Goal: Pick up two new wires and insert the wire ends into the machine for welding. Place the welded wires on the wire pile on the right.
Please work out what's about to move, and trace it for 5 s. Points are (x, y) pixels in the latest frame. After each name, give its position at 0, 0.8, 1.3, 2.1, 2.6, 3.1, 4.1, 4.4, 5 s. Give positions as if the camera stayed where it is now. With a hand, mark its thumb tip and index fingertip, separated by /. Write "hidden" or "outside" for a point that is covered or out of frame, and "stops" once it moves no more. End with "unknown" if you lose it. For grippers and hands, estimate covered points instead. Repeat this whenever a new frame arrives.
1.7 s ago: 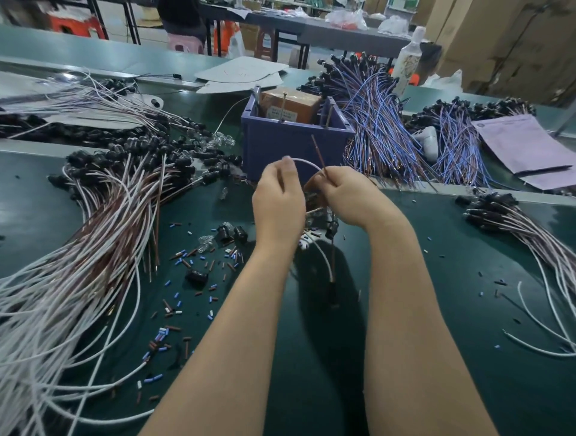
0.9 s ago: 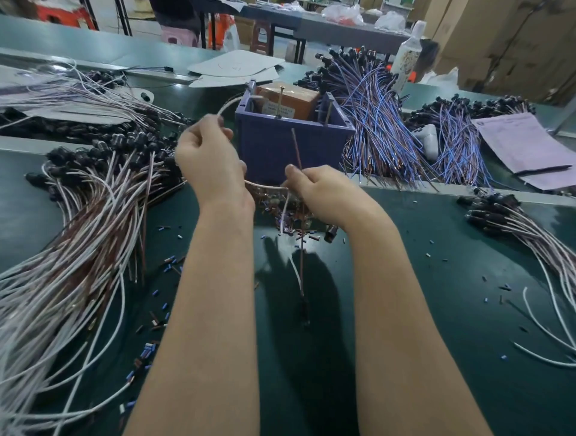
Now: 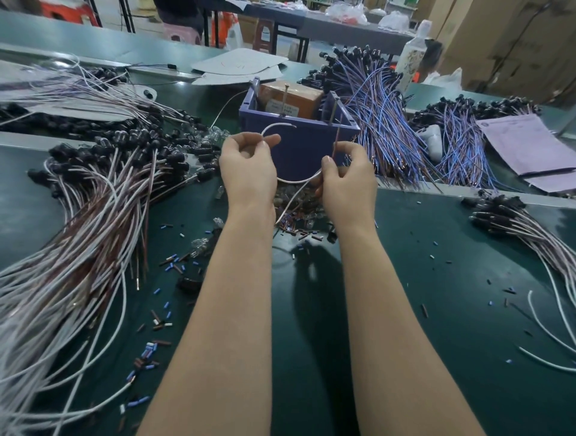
white and brown wire pair with bulb socket: (301, 187) (311, 177) (309, 175) (307, 176) (307, 176) (317, 169) outside outside hidden
left hand: (259, 146)/(260, 137) (264, 147)/(266, 133) (265, 146)/(267, 133) (266, 147)/(268, 134) (266, 147)/(268, 134) (305, 163)/(304, 147) outside (539, 200)/(546, 199) (512, 221)/(525, 218)
right hand: (329, 156)/(332, 143) (336, 162)/(348, 132) (336, 162)/(346, 133) (328, 161)/(327, 132) (328, 161)/(327, 132) (329, 166)/(324, 181) outside outside (568, 261)/(565, 255)

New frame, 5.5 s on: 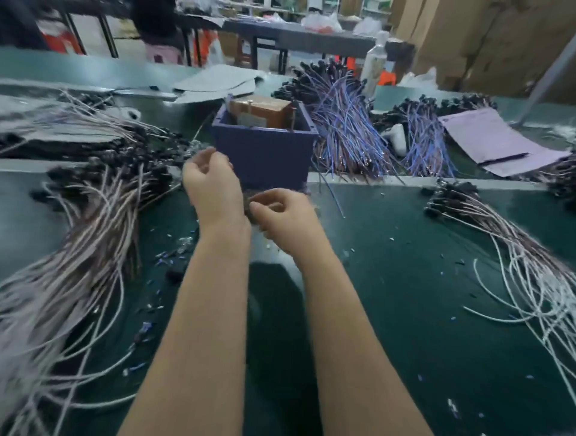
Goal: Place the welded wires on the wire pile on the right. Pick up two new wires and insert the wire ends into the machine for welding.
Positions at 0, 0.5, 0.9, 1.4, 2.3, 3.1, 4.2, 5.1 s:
white and brown wire pair with bulb socket: hidden hidden hidden (294, 171) (298, 200) (294, 203) (301, 206) (297, 191)
left hand: (220, 161)/(217, 150) (101, 172)/(91, 157) (246, 115)/(248, 158) (270, 145)/(286, 148) (252, 157)/(265, 158) (260, 144)/(266, 159) (265, 153)/(266, 154) (268, 148)/(277, 147)
right hand: (252, 205)/(246, 204) (143, 218)/(126, 222) (228, 174)/(226, 163) (307, 175)/(302, 192) (288, 173)/(276, 170) (273, 157)/(272, 165) (275, 163)/(273, 172) (282, 136)/(277, 144)

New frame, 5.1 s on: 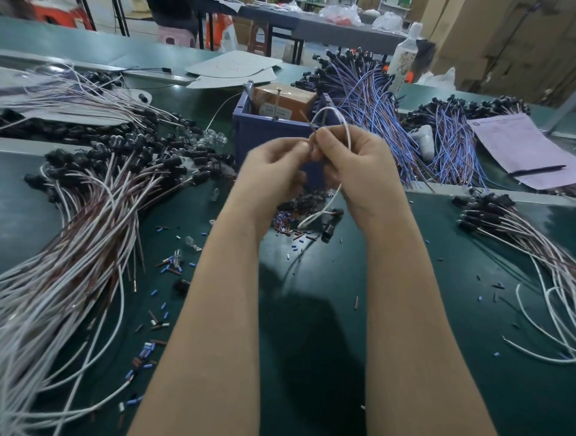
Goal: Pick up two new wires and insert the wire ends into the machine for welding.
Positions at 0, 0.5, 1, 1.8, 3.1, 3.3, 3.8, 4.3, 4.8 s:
white and brown wire pair with bulb socket: (331, 198) (335, 185) (329, 247) (305, 250) (295, 253) (295, 254) (285, 269) (286, 279) (286, 286)
left hand: (301, 145)/(312, 145) (294, 133)/(307, 135) (264, 174)/(273, 177) (274, 152)/(281, 157) (270, 151)/(273, 143) (270, 155)/(273, 145) (289, 206)/(294, 214) (299, 217)/(281, 217) (284, 188)/(282, 192)
right hand: (319, 133)/(314, 142) (418, 110)/(384, 110) (387, 163)/(379, 150) (356, 147)/(344, 156) (332, 152)/(327, 149) (333, 155)/(326, 151) (295, 200)/(300, 187) (320, 184)/(311, 179) (321, 195)/(313, 197)

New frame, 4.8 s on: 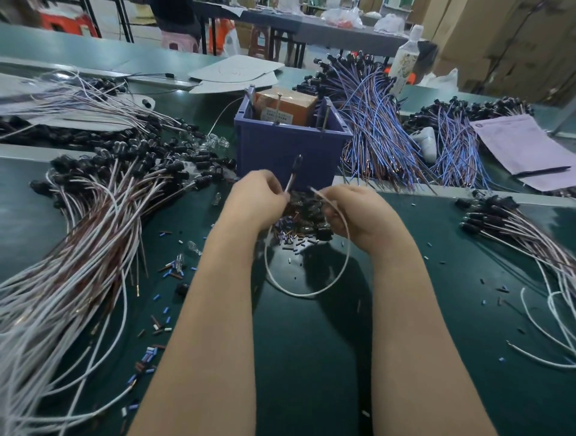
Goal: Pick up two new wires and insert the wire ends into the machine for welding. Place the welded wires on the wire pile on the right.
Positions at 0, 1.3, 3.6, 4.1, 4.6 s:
white and brown wire pair with bulb socket: (288, 289) outside hidden hidden hidden
left hand: (285, 192)/(283, 196) (573, 291)/outside (310, 141)/(314, 174) (304, 144)/(308, 173) (322, 155)/(329, 210)
right hand: (322, 199)/(314, 201) outside unknown

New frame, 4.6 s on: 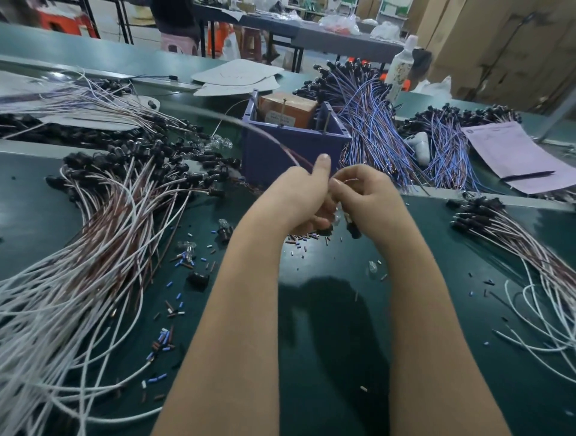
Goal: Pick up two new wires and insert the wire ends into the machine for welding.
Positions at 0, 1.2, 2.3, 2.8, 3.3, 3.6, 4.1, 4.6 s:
white and brown wire pair with bulb socket: (292, 155) (316, 228) (311, 219) (318, 221) (316, 223) (317, 223) (317, 224) (338, 224)
left hand: (325, 155)/(330, 206) (320, 213)/(327, 224) (289, 161)/(297, 156) (296, 162)/(287, 153) (297, 164)/(285, 156) (298, 165)/(284, 157) (297, 163)/(284, 157) (332, 232)/(319, 218)
right hand: (331, 181)/(329, 184) (326, 166)/(323, 173) (362, 161)/(353, 159) (361, 162)/(351, 157) (363, 160)/(352, 152) (368, 158)/(357, 149) (370, 159)/(359, 149) (387, 172)/(388, 151)

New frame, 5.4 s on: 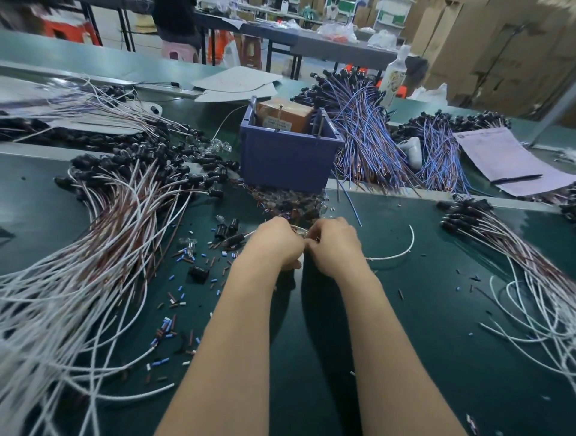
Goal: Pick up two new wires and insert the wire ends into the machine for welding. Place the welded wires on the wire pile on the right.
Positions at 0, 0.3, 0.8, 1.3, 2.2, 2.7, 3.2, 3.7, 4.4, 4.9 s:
white and brown wire pair with bulb socket: (304, 234) (305, 218) (348, 184) (524, 261) (477, 244) stops
white and brown wire pair with bulb socket: hidden hidden hidden hidden hidden (171, 236) (164, 238) (263, 195) (293, 200) (297, 190)
left hand: (291, 239)/(289, 253) (291, 202)/(297, 224) (315, 154)/(335, 164) (510, 236)/(514, 238) (316, 187)/(323, 177) unknown
right hand: (304, 235)/(307, 235) (315, 213)/(316, 213) (382, 200)/(370, 209) (537, 282)/(536, 284) (343, 206)/(341, 205) (217, 187)/(205, 182) (192, 200)/(186, 195) (319, 187)/(315, 199) (323, 219)/(311, 229) (321, 207)/(314, 223)

